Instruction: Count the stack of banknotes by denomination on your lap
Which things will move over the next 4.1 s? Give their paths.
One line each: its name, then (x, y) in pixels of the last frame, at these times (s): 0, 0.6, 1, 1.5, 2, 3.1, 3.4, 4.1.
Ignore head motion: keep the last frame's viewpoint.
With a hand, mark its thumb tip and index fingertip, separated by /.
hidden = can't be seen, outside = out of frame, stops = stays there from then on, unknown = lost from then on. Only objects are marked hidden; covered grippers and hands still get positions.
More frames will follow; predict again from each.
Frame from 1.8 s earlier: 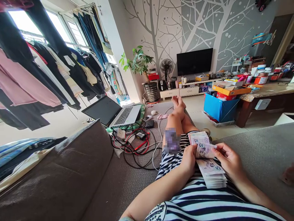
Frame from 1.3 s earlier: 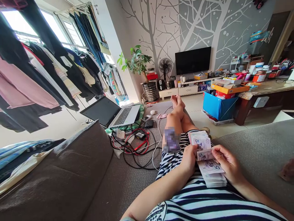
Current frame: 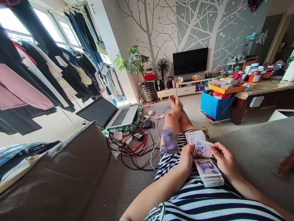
right hand: (210, 147)/(212, 153) (209, 142)/(209, 147) (211, 146)/(212, 149) (211, 147)/(211, 152) (218, 146)/(214, 157) (209, 148)/(209, 150) (212, 147)/(210, 152) (212, 146)/(210, 152)

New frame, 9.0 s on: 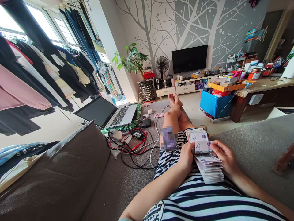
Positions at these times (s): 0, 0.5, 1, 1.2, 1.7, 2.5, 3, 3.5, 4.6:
right hand: (210, 145)/(211, 151) (210, 145)/(209, 147) (214, 144)/(212, 153) (214, 144)/(212, 152) (208, 143)/(210, 148) (209, 142)/(209, 144) (210, 144)/(210, 149) (211, 144)/(212, 150) (210, 143)/(212, 150)

